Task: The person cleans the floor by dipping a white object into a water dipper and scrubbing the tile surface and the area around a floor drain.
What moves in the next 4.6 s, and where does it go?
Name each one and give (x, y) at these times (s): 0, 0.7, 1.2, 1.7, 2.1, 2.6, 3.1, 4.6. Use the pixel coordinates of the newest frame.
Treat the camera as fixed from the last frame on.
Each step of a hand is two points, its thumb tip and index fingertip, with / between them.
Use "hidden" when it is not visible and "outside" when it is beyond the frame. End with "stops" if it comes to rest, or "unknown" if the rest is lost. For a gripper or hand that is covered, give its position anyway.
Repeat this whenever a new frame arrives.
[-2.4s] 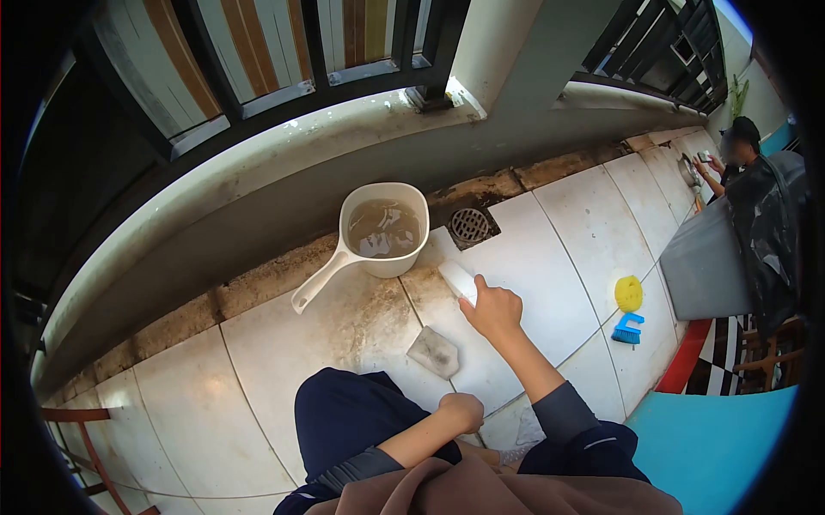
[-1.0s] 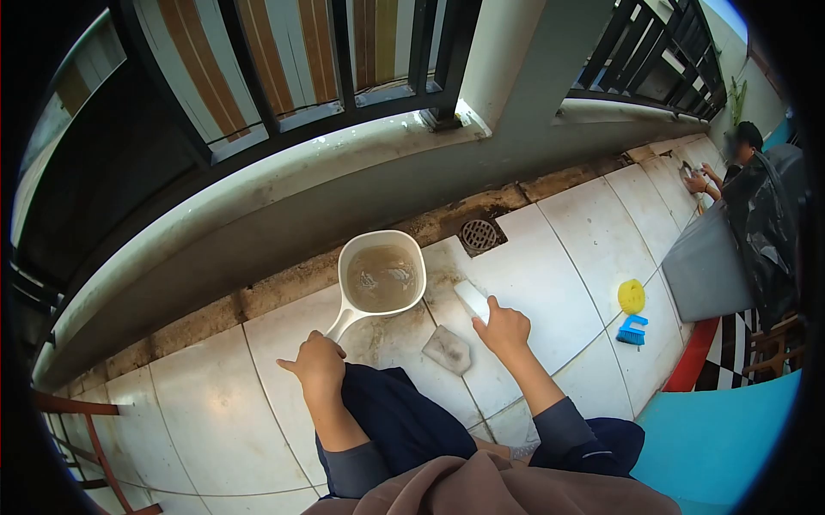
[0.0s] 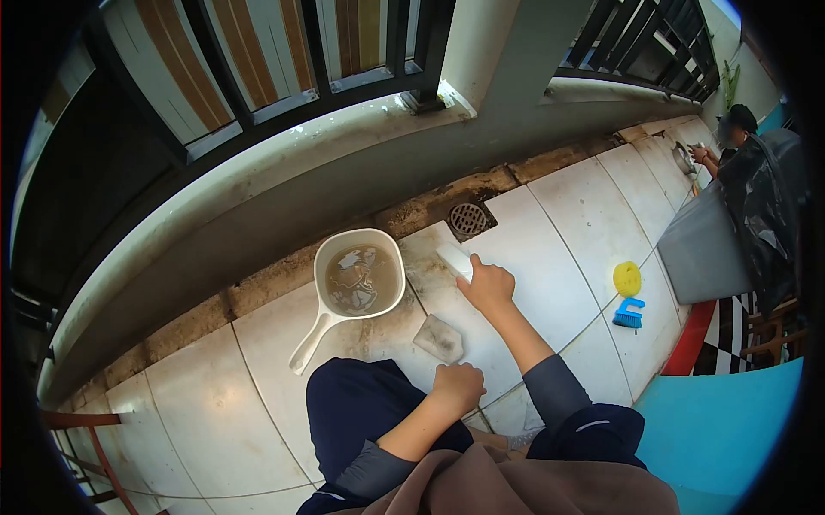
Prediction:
white scrub brush: (456, 261) (470, 275) (481, 300) (484, 308) (480, 307) (440, 233) (466, 286) (464, 281)
right hand: (461, 282)/(476, 265) (473, 295)/(489, 278) (488, 322)/(504, 305) (490, 330)/(505, 310) (484, 327)/(501, 308) (443, 250)/(457, 229) (470, 307)/(487, 290) (471, 303)/(486, 283)

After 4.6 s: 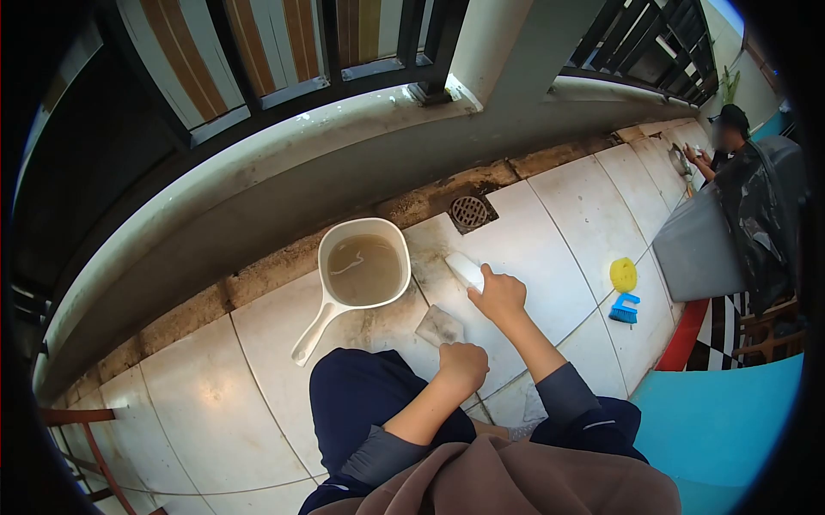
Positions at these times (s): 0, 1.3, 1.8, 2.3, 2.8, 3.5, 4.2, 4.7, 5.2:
white scrub brush: (467, 272) (471, 284) (439, 229) (454, 260) (469, 281) (472, 278) (445, 232) (460, 263) (468, 283)
right hand: (474, 294)/(489, 275) (477, 305)/(492, 286) (443, 245)/(458, 228) (460, 280)/(474, 261) (475, 303)/(490, 285) (480, 301)/(494, 282) (450, 251)/(465, 233) (467, 283)/(481, 262) (475, 305)/(489, 284)

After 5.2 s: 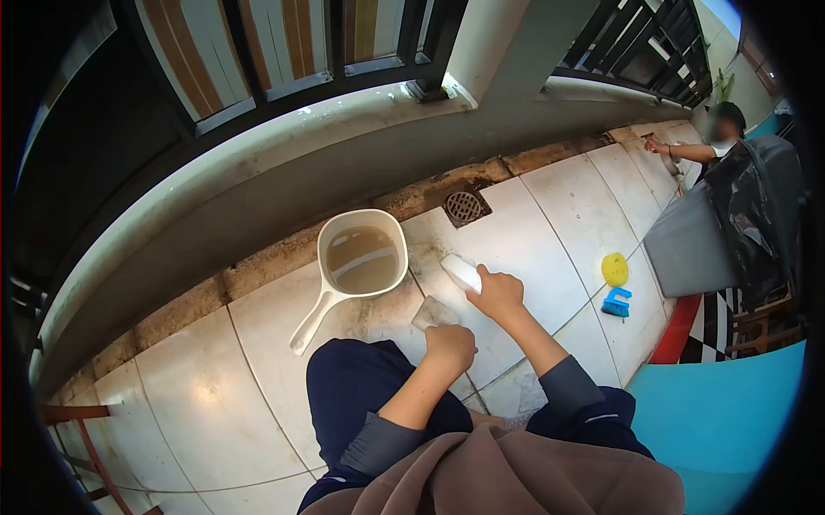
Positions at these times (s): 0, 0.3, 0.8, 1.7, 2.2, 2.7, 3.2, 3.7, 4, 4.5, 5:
white scrub brush: (463, 274) (447, 253) (462, 277) (475, 291) (441, 224) (469, 263) (492, 306) (437, 218) (473, 277) (440, 220) (484, 293)
right hand: (470, 295)/(483, 275) (454, 274)/(468, 255) (468, 299)/(482, 279) (481, 310)/(495, 290) (450, 242)/(461, 223) (475, 282)/(489, 265) (496, 326)/(511, 306) (442, 238)/(455, 217) (480, 299)/(494, 281) (447, 237)/(459, 218) (490, 314)/(505, 295)

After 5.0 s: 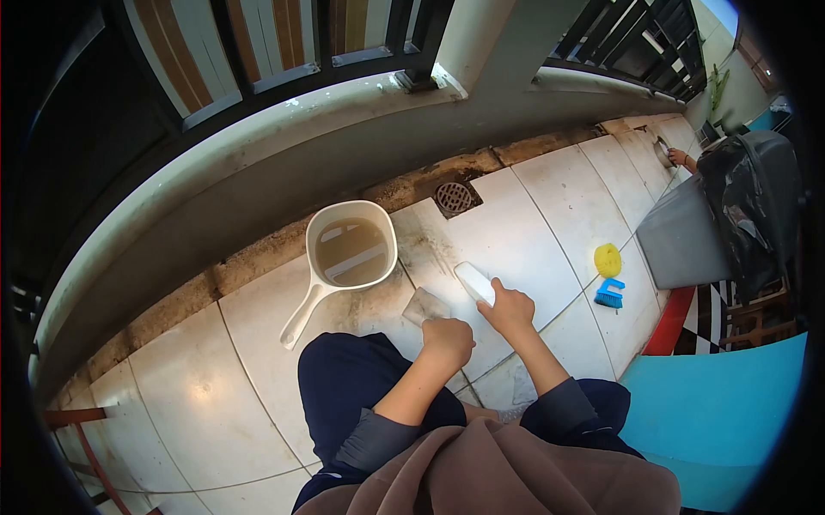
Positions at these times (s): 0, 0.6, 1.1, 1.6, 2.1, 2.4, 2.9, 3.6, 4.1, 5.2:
white scrub brush: (476, 285) (444, 233) (442, 233) (468, 272) (428, 213) (449, 249) (430, 214) (448, 249) (450, 248) (471, 275)
right hand: (481, 305)/(496, 286) (450, 253)/(464, 232) (448, 253)/(461, 234) (476, 295)/(488, 274) (436, 234)/(449, 216) (460, 271)/(470, 249) (438, 232)/(449, 211) (455, 270)/(468, 248) (460, 270)/(472, 248) (480, 297)/(491, 275)

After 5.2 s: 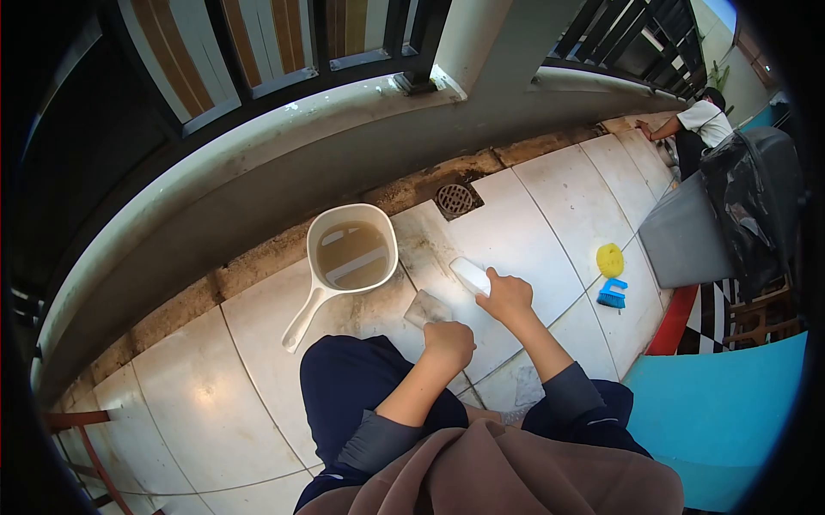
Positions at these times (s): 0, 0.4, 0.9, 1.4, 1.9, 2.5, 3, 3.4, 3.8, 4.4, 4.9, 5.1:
white scrub brush: (472, 277) (437, 218) (464, 272) (463, 260) (440, 223) (443, 226) (418, 221) (413, 217) (431, 206) (423, 211) (431, 233) (452, 268)
right hand: (481, 299)/(492, 277) (445, 240)/(457, 221) (472, 295)/(485, 275) (470, 282)/(482, 260) (447, 242)/(461, 223) (452, 247)/(464, 228) (428, 242)/(440, 217) (427, 231)/(439, 212) (437, 222)/(448, 203) (431, 229)/(442, 210) (442, 252)/(453, 232) (464, 288)/(474, 268)

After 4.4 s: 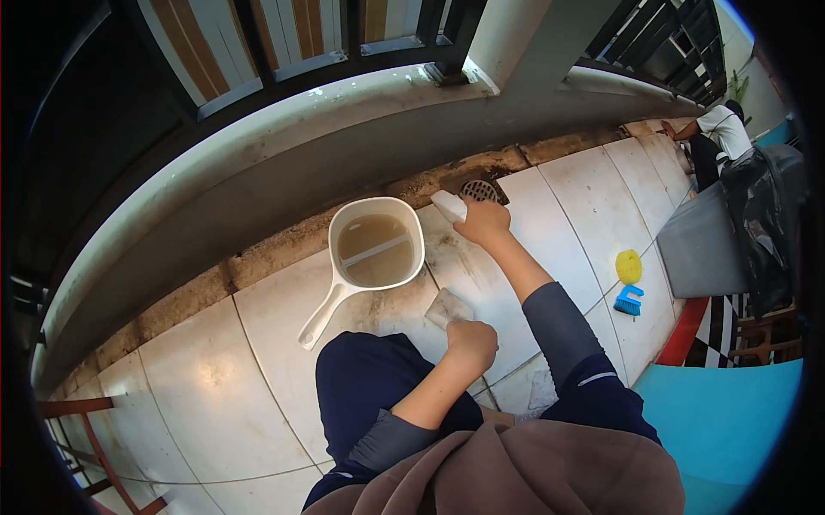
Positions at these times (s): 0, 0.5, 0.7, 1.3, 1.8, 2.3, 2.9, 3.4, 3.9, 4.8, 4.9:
white scrub brush: (450, 207) (457, 230) (477, 267) (474, 257) (455, 214) (495, 283) (481, 250) (470, 230) (499, 288) (494, 289) (500, 303)
right hand: (457, 227)/(469, 207) (467, 250)/(479, 230) (488, 289)/(499, 268) (484, 279)/(497, 259) (461, 235)/(474, 215) (504, 306)/(517, 284) (490, 272)/(501, 250) (476, 251)/(490, 231) (507, 312)/(519, 291) (503, 315)/(515, 292) (506, 325)/(519, 303)

